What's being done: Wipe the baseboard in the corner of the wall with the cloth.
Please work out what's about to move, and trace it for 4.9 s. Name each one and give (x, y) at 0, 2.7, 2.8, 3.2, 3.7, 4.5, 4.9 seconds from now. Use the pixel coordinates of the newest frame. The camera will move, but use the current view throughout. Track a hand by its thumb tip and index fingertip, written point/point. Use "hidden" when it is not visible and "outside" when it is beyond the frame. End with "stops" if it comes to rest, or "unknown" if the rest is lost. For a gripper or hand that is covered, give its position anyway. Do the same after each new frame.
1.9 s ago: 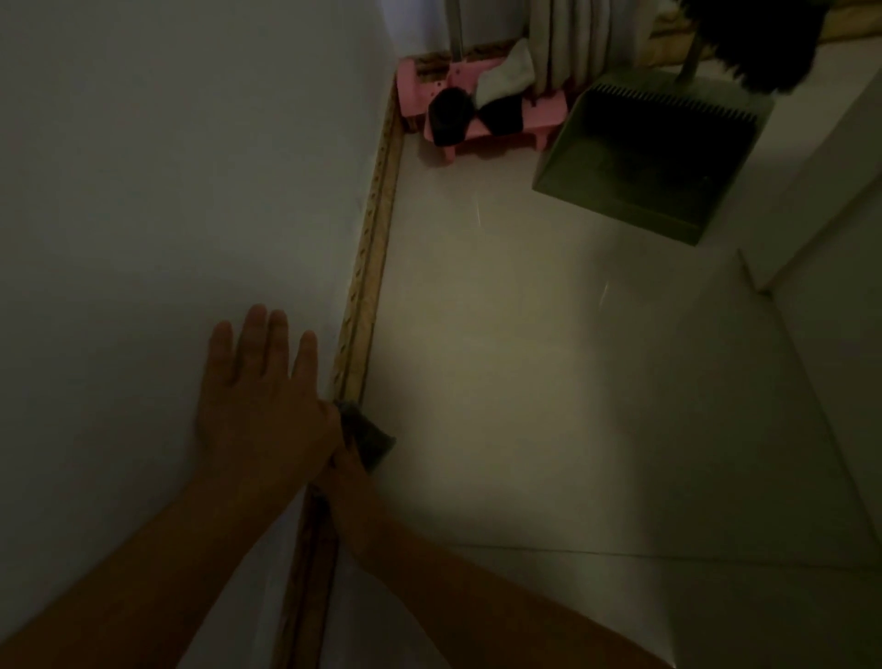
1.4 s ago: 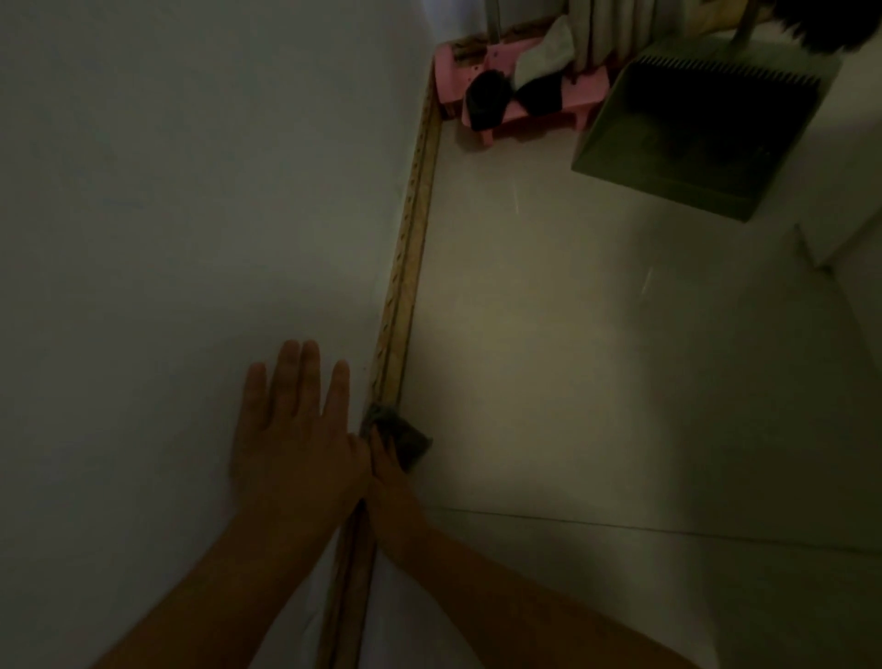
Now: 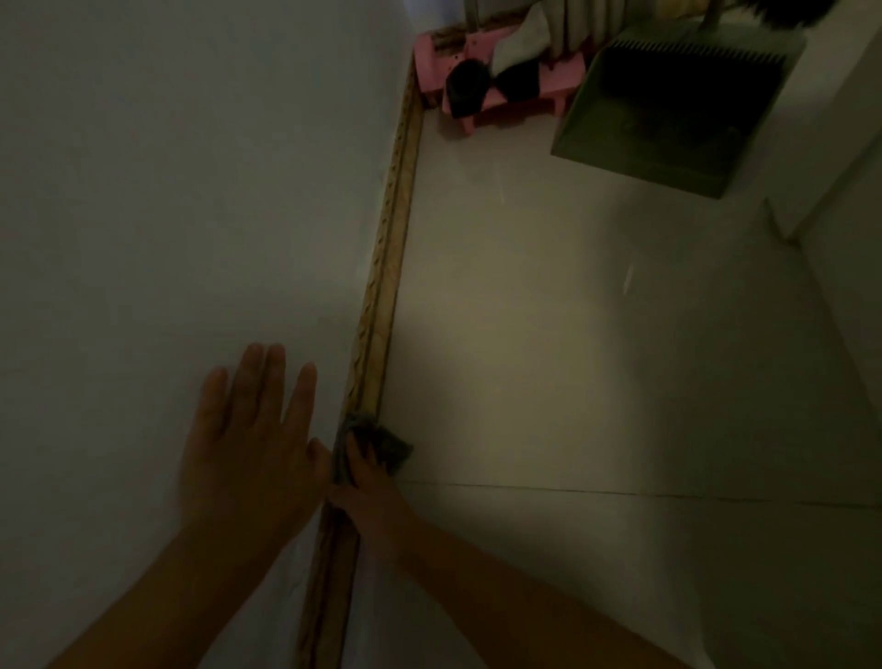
gray cleaning cloth: (372, 446) hidden hidden hidden (347, 570) (340, 598) (329, 630)

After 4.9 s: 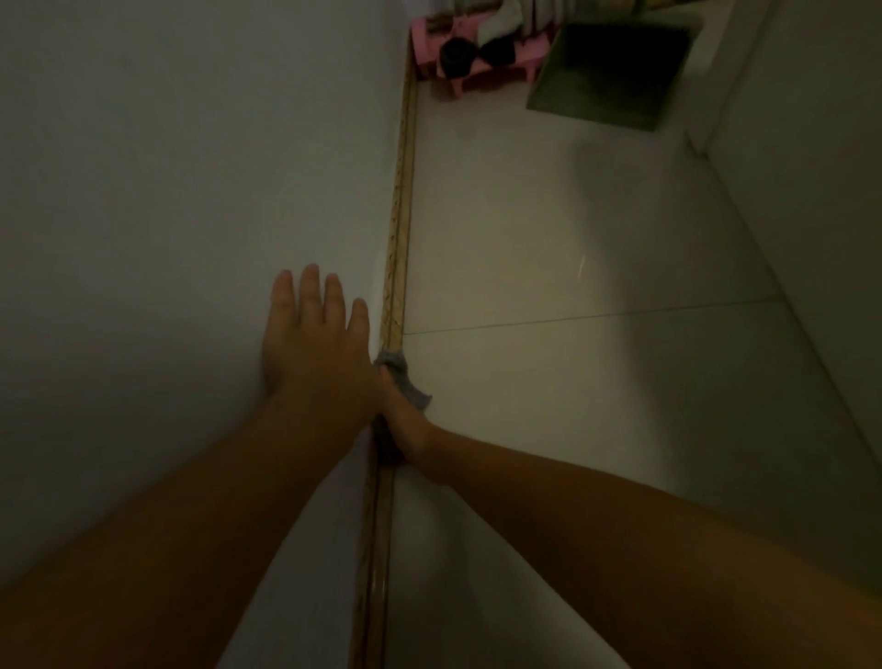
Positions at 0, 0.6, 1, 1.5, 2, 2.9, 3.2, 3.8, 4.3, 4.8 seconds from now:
gray cleaning cloth: (398, 388) (397, 400) (396, 405) (395, 409) (397, 424) (397, 464) (403, 447) (398, 547) (396, 528) (394, 558)
left hand: (385, 357)/(361, 277) (376, 377)/(364, 305) (360, 394)/(357, 315) (376, 388)/(367, 308) (378, 393)/(364, 312) (338, 509)/(322, 419) (361, 485)/(355, 394) (366, 493)/(374, 401) (373, 504)/(383, 408) (370, 535)/(381, 438)
right hand: (367, 383)/(362, 381) (358, 418)/(381, 383) (339, 428)/(375, 384) (338, 464)/(376, 394) (327, 479)/(374, 404) (330, 506)/(375, 441) (325, 475)/(374, 422) (332, 612)/(371, 523) (324, 583)/(374, 505) (310, 628)/(358, 533)

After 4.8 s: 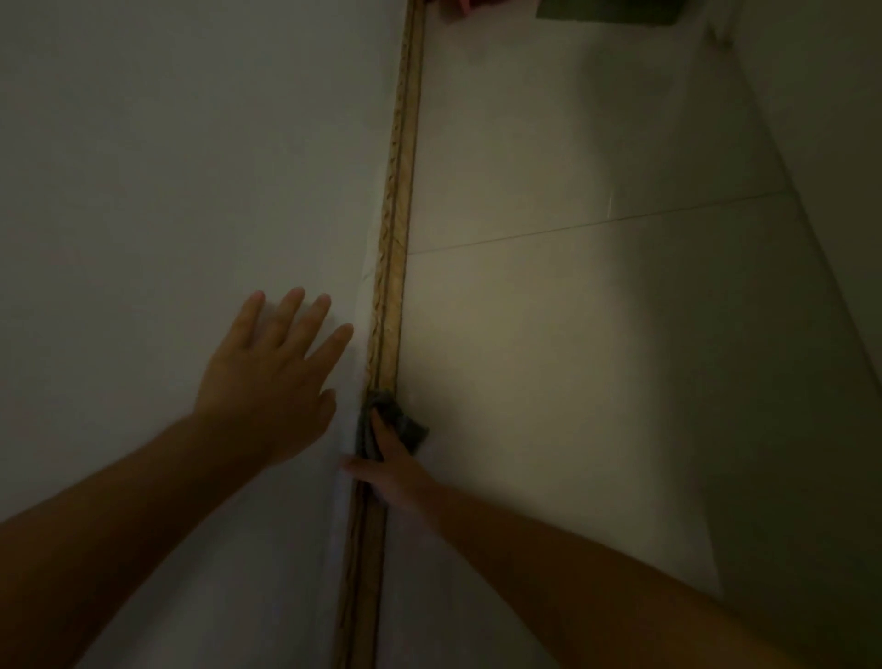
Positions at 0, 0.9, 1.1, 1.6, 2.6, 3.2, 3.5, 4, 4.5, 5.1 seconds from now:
gray cleaning cloth: (389, 426) (386, 444) (385, 450) (386, 468) (383, 487) (383, 485) (380, 485) (376, 507) (382, 520) (383, 529)
left hand: (349, 381)/(355, 305) (340, 422)/(352, 347) (324, 438)/(326, 356) (326, 442)/(318, 358) (286, 542)/(280, 447) (310, 536)/(287, 444) (304, 544)/(287, 444) (313, 543)/(290, 444) (319, 545)/(297, 446) (314, 597)/(302, 494)
right hand: (314, 460)/(363, 413) (312, 489)/(371, 424) (315, 494)/(368, 430) (319, 525)/(368, 451) (319, 554)/(360, 464) (330, 542)/(366, 464) (327, 539)/(364, 466) (314, 553)/(359, 483) (317, 570)/(365, 494) (309, 572)/(364, 499)

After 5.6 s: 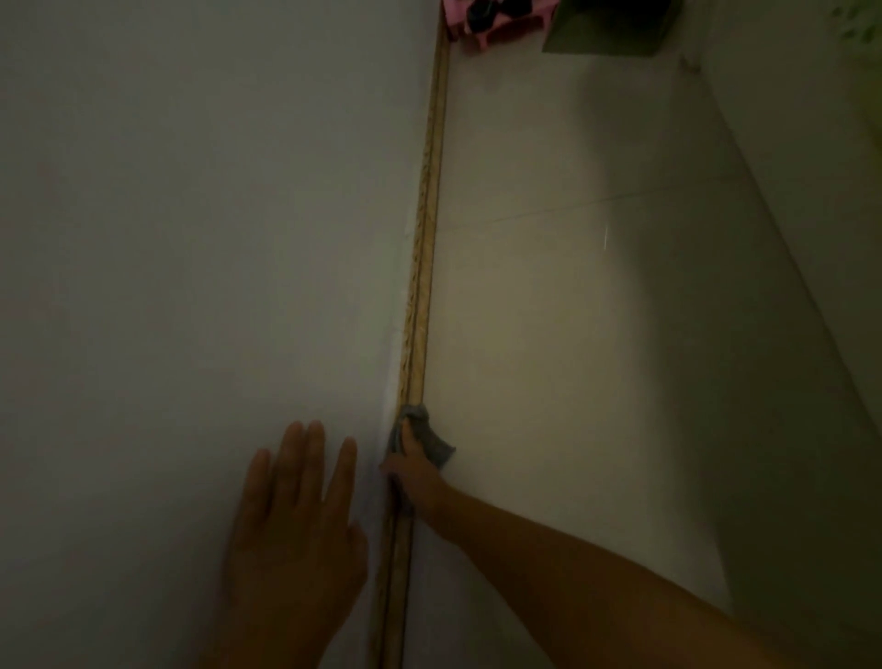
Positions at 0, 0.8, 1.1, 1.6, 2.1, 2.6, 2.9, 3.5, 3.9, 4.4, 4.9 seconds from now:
gray cleaning cloth: (419, 439) (418, 473) (419, 501) (419, 509) (417, 525) (418, 526) (418, 543) (416, 558) (410, 594) (407, 604) (402, 627)
left hand: (359, 533)/(345, 459) (316, 576)/(330, 483) (307, 594)/(296, 506) (294, 602)/(290, 504) (281, 604)/(298, 496) (276, 613)/(295, 502) (321, 584)/(302, 493) (320, 600)/(283, 515) (293, 668)/(270, 559) outside/(322, 558) outside/(313, 598)
right hand: (377, 458)/(406, 422) (367, 513)/(399, 455) (367, 539)/(407, 482) (361, 552)/(404, 491) (360, 576)/(398, 512) (362, 571)/(397, 509) (362, 595)/(396, 526) (360, 599)/(391, 536) (348, 639)/(385, 566) (346, 647)/(384, 572) outside/(375, 589)

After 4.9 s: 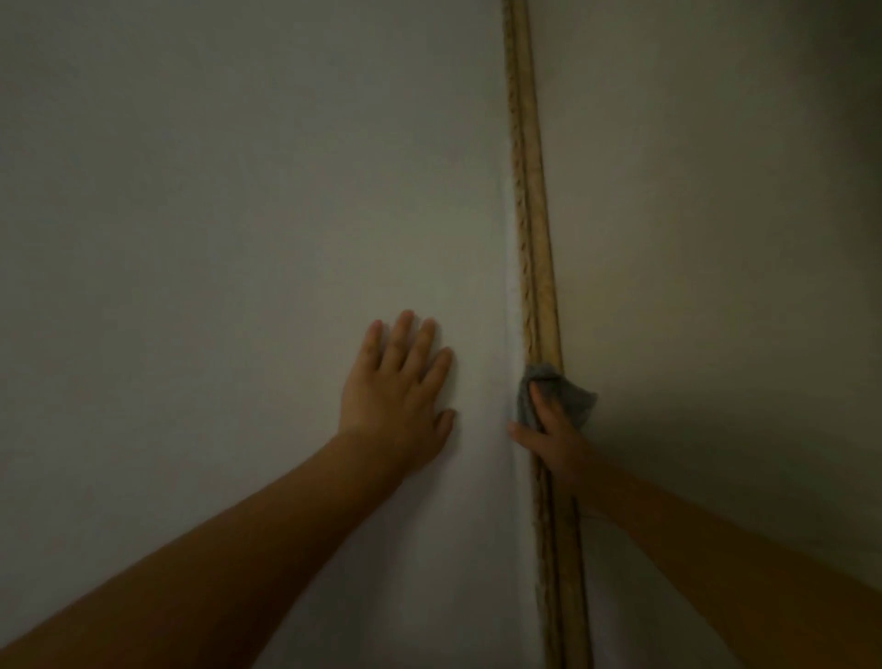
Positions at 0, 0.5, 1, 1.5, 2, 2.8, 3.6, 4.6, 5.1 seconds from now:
gray cleaning cloth: (553, 399) (555, 437) (554, 436) (553, 399) (554, 398) (558, 470) (559, 473) (565, 510) (565, 519)
left hand: (462, 402)/(456, 335) (468, 398)/(462, 333) (466, 399)/(458, 332) (469, 399)/(461, 330) (467, 402)/(458, 334) (474, 452)/(470, 384) (482, 519)/(485, 443) (443, 578)/(427, 508) (443, 600)/(432, 525)
right hand: (498, 422)/(527, 381) (507, 467)/(528, 418) (504, 463)/(527, 415) (505, 421)/(528, 379) (512, 421)/(530, 380) (513, 518)/(535, 448) (511, 523)/(537, 448) (516, 569)/(543, 483) (510, 579)/(540, 490)

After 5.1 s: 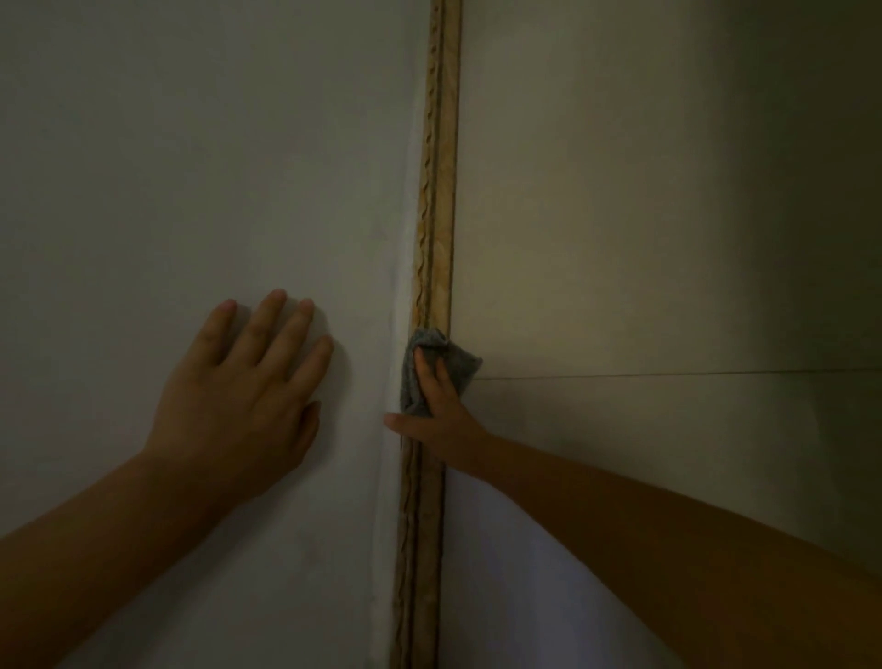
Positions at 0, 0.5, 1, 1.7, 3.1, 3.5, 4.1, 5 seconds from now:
gray cleaning cloth: (437, 367) (435, 386) (436, 387) (435, 403) (433, 458) (432, 464) (429, 484) (431, 524)
left hand: (304, 404)/(300, 341) (322, 406)/(312, 343) (315, 409)/(306, 343) (315, 465)/(318, 391) (305, 516)/(298, 443) (319, 523)/(319, 436) (324, 530)/(338, 441) (314, 667)/(299, 581)
right hand: (378, 414)/(418, 346) (384, 434)/(420, 367) (375, 437)/(424, 368) (376, 459)/(423, 381) (367, 518)/(418, 432) (361, 517)/(416, 434) (359, 543)/(415, 458) (368, 582)/(411, 495)

